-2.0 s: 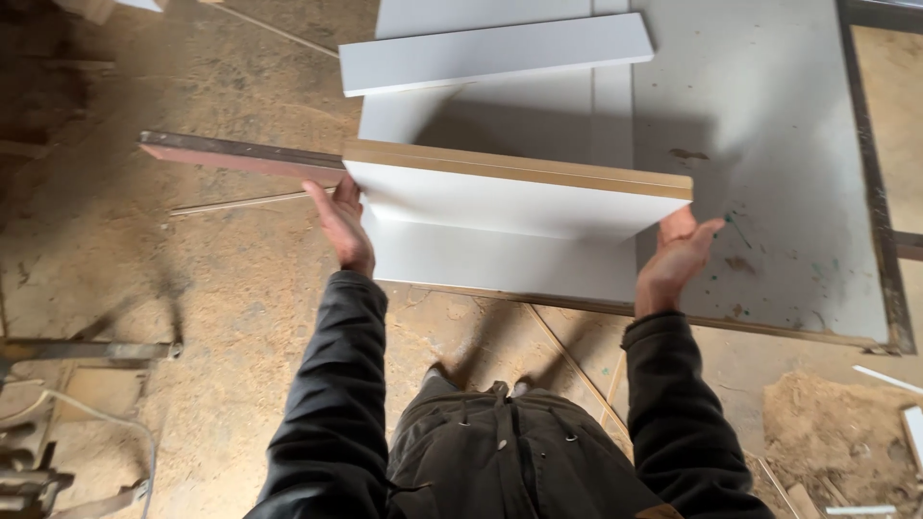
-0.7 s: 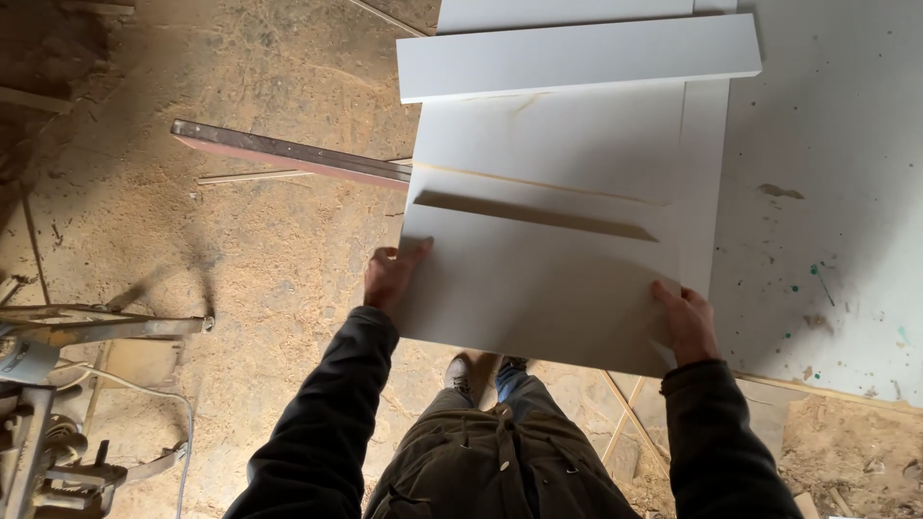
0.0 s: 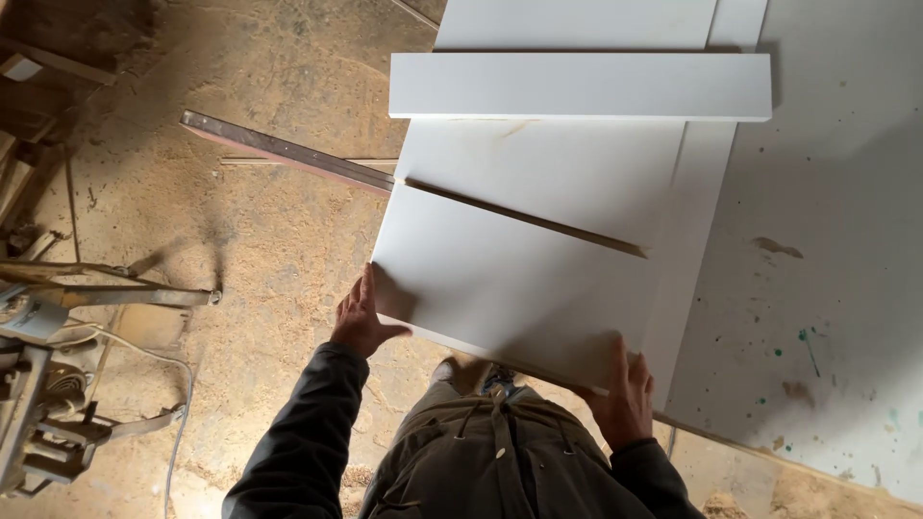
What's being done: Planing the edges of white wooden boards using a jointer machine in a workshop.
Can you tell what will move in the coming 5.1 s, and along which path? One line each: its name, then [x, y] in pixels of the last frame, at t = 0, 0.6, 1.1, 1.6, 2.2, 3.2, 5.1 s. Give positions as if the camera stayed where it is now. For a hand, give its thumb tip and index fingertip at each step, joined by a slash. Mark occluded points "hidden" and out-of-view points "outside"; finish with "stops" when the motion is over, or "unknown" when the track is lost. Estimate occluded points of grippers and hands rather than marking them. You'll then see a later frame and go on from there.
wide white rectangular board: [508, 283] [504, 274] [497, 279] [482, 347] [492, 344] [535, 347] outside
left hand: [409, 335]/[363, 265] [389, 317]/[363, 258] [386, 264]/[373, 242] [374, 301]/[365, 297] [369, 301]/[367, 309] [431, 340]/[434, 338] unknown
right hand: [574, 389]/[624, 341] [591, 377]/[622, 331] [603, 330]/[633, 327] [610, 382]/[618, 402] [654, 361]/[632, 382] [686, 307]/[675, 327] outside

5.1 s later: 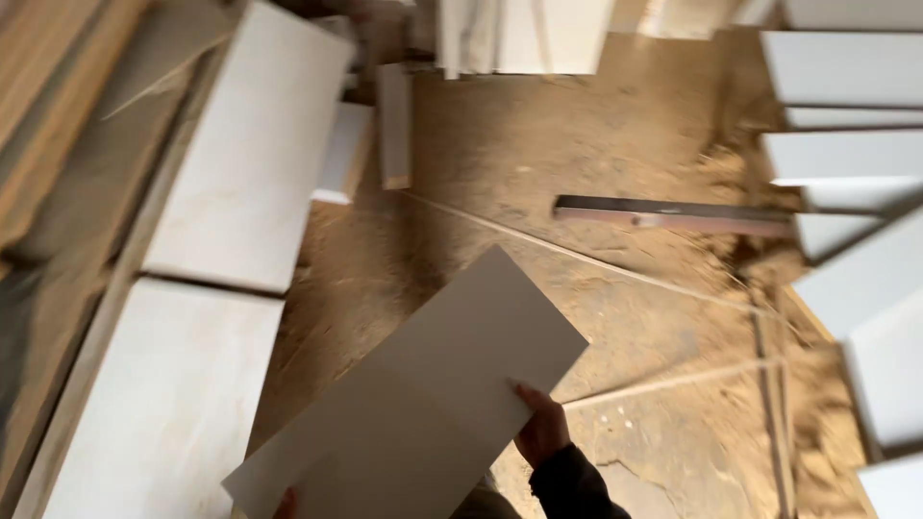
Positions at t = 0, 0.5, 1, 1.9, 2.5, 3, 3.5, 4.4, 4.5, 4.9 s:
wide white rectangular board: [411, 411] [499, 211] [614, 96] [836, 64] [879, 89] [912, 76] [919, 63] stops
long narrow white board: [858, 156] [858, 156] [858, 156] [858, 156] [858, 156] [858, 156] outside [907, 36] [904, 44] [903, 51]
right hand: [528, 390]/[510, 378] [599, 223]/[591, 216] [714, 78]/[700, 91] [767, 71]/[752, 77] [792, 99]/[850, 90] [841, 101]/[902, 121] [885, 104]/[899, 156] outside/[811, 8] outside/[797, 15] [794, 1]/[804, 21]

